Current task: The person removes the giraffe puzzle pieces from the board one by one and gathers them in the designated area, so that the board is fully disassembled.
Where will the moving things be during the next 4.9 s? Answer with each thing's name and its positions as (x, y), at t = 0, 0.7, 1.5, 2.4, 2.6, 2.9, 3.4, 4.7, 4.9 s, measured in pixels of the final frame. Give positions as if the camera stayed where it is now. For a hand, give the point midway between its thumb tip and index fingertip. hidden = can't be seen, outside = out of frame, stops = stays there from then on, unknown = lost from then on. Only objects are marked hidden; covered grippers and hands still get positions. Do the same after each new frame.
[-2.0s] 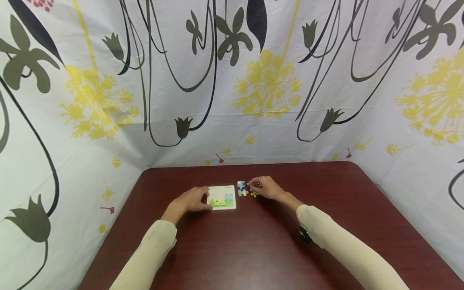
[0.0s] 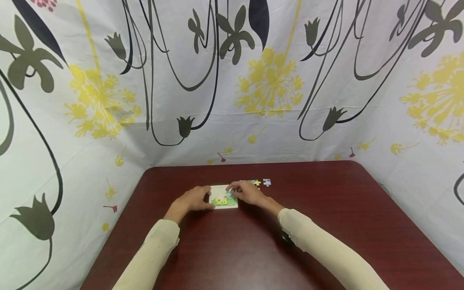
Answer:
light blue puzzle piece: (229, 195) (230, 193) (245, 190) (267, 190) (267, 191) (267, 192) hidden (268, 192) (268, 192)
right hand: (233, 192) (233, 195) (250, 188) (272, 188) (272, 189) (270, 188) (251, 190) (220, 200) (219, 200)

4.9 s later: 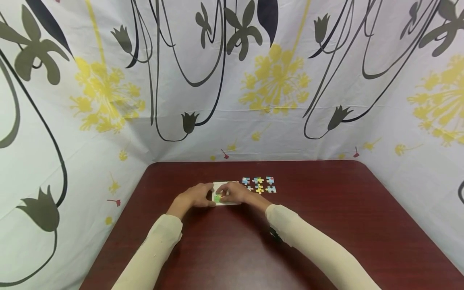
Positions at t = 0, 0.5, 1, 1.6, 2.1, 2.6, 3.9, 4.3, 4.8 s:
green corner puzzle piece: (217, 198) (217, 198) (231, 197) (246, 199) stops
right hand: (223, 197) (223, 195) (237, 194) (251, 196) (249, 196) (235, 195) (233, 196) (238, 193) (240, 193)

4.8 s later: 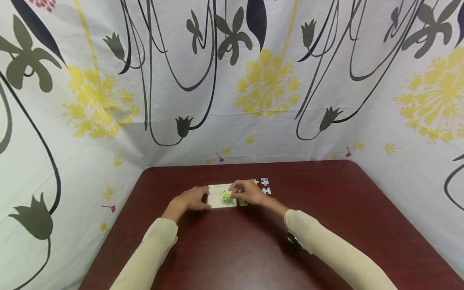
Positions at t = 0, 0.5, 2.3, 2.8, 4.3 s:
yellow and green puzzle piece: (227, 194) (243, 194) hidden hidden (253, 202)
right hand: (235, 194) (251, 194) (240, 198) (233, 201) unknown

